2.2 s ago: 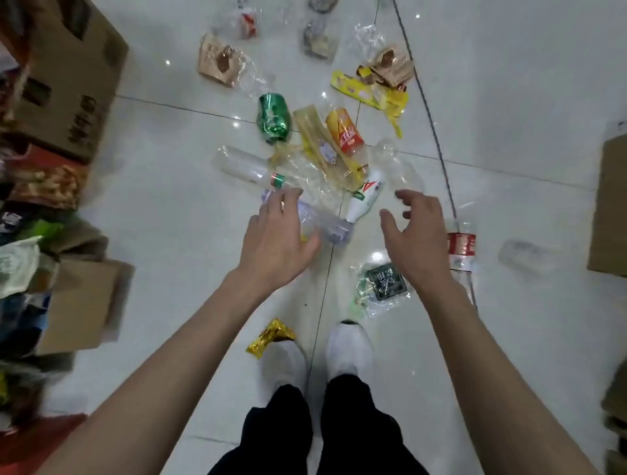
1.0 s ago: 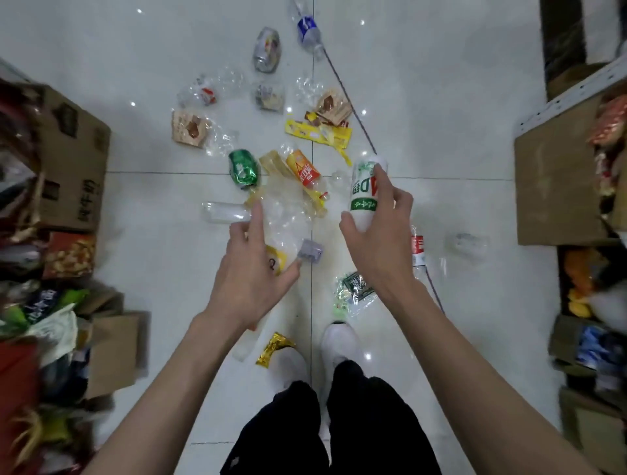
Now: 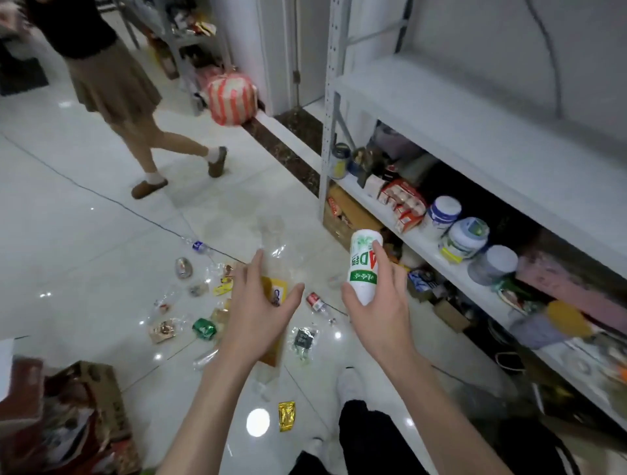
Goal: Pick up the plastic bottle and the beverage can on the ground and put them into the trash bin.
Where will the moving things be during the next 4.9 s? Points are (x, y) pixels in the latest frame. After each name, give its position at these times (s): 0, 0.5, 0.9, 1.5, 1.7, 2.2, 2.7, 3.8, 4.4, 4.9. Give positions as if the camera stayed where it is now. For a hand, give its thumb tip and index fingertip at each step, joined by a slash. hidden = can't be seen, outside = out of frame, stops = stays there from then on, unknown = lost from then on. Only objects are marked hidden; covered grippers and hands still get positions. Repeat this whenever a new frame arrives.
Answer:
white AD milk bottle: (364, 265) outside outside outside outside outside (534, 470) stops
clear wrapper with yellow label: (274, 292) (585, 417) outside outside outside (560, 466) (560, 466) hidden hidden hidden
left hand: (302, 282)/(260, 245) outside/(595, 357) outside outside/(585, 473) outside/(551, 463) (555, 471)/(537, 449) (614, 463)/(595, 438) (318, 451)/(297, 426) (174, 343)/(160, 339) (175, 297)/(165, 298)
right hand: (345, 282)/(378, 240) outside outside outside outside outside outside (426, 385)/(431, 342) (251, 300)/(254, 277) (217, 274)/(220, 259)

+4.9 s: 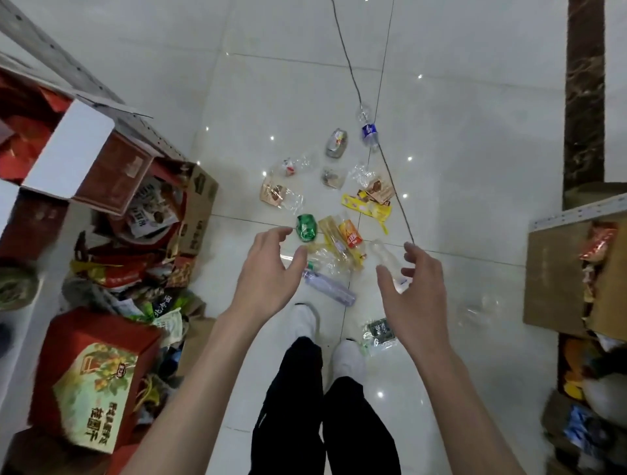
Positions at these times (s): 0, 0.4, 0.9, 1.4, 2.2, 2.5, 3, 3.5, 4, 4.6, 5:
green beverage can: (307, 227) (307, 227) (309, 222) (303, 218) outside hidden outside hidden outside outside outside
plastic bottle with orange label: (350, 233) (350, 233) (347, 229) (364, 220) hidden hidden hidden hidden hidden outside outside
left hand: (302, 246)/(290, 227) (308, 224)/(299, 213) (321, 229)/(306, 211) (317, 229)/(298, 202) unknown
right hand: (383, 266)/(406, 241) (349, 233)/(363, 220) (340, 232)/(351, 221) (354, 223)/(371, 209) unknown

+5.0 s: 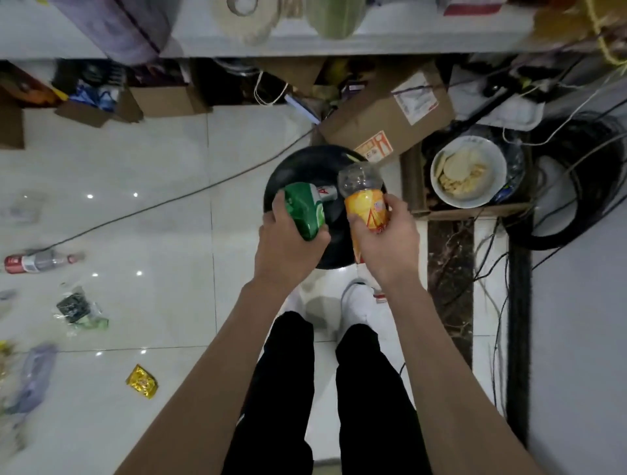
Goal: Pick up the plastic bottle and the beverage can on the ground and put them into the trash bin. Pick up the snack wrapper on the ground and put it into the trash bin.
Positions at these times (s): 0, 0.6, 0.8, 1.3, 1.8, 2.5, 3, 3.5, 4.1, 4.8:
green beverage can: (305, 209) (333, 207) (333, 207) (333, 207) hidden hidden hidden hidden hidden hidden
plastic bottle with orange label: (366, 211) (353, 211) (314, 227) (314, 227) hidden hidden hidden hidden hidden hidden
left hand: (327, 229)/(284, 190) (300, 213)/(266, 196) (278, 222)/(233, 199) unknown
right hand: (354, 212)/(386, 193) (344, 209)/(374, 194) (340, 208)/(369, 183) unknown

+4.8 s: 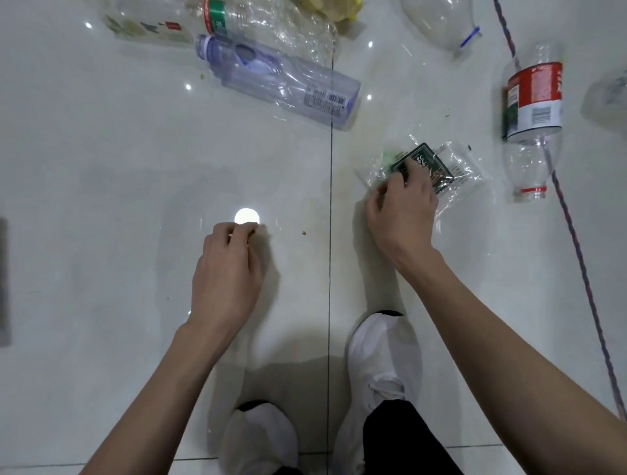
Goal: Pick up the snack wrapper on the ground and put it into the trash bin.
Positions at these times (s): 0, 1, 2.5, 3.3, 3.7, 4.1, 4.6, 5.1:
clear wrapper with dark label: (424, 169) (378, 125) hidden hidden hidden hidden hidden hidden
left hand: (246, 252)/(252, 226) (272, 224)/(238, 192) unknown
right hand: (381, 192)/(387, 193) (435, 115)/(435, 114) unknown

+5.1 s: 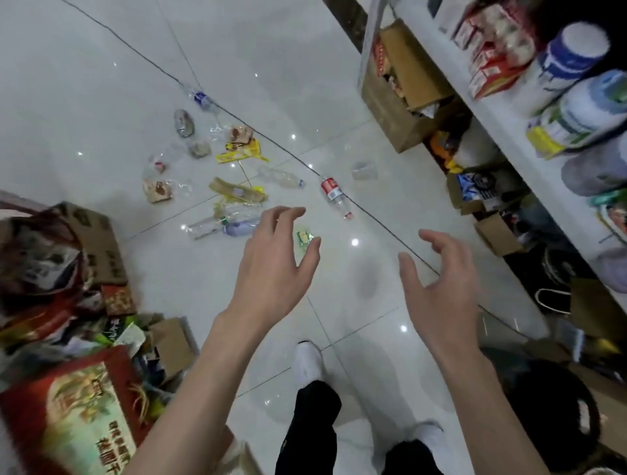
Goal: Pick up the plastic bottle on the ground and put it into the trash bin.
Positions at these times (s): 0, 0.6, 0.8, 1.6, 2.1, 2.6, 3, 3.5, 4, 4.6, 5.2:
clear bottle with blue neck ring: (280, 177) (280, 177) (280, 177) (289, 183) (287, 169) (264, 27) outside outside outside outside (558, 405)
water bottle with red label: (333, 192) (333, 192) (333, 192) (331, 188) (337, 171) outside outside outside hidden outside outside
left hand: (315, 238)/(302, 209) (264, 184)/(253, 169) (272, 157)/(260, 146) (289, 188)/(286, 171) (292, 173)/(281, 156) outside outside unknown
right hand: (404, 256)/(420, 234) (334, 178)/(348, 154) (338, 159)/(349, 139) (320, 186)/(329, 175) (326, 173)/(338, 155) outside unknown

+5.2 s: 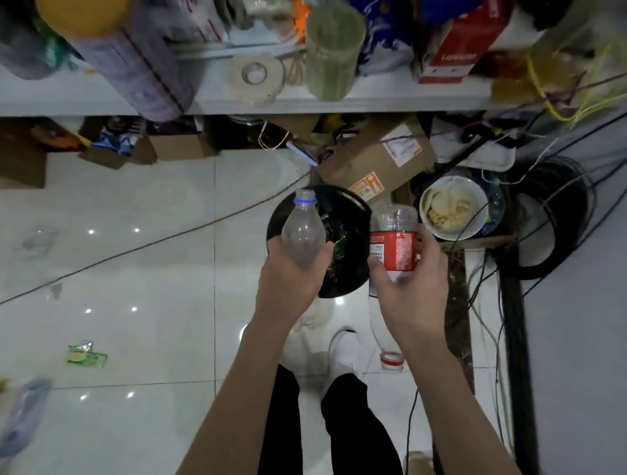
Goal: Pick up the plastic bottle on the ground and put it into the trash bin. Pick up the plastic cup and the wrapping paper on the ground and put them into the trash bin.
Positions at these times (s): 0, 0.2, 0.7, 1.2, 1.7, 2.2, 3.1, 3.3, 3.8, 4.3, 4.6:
clear bottle with blue neck ring: (303, 235) (307, 230) (311, 254) (311, 254) (311, 254) (311, 254) hidden hidden hidden hidden hidden
water bottle with red label: (393, 255) (365, 246) (324, 236) (324, 236) (324, 236) (324, 236) hidden hidden hidden hidden hidden
left hand: (332, 244)/(295, 243) (332, 240)/(306, 241) (288, 224)/(269, 216) (140, 139)/(99, 97) unknown
right hand: (372, 258)/(418, 223) (346, 250)/(381, 223) (346, 229)/(377, 207) (340, 142)/(406, 30) unknown

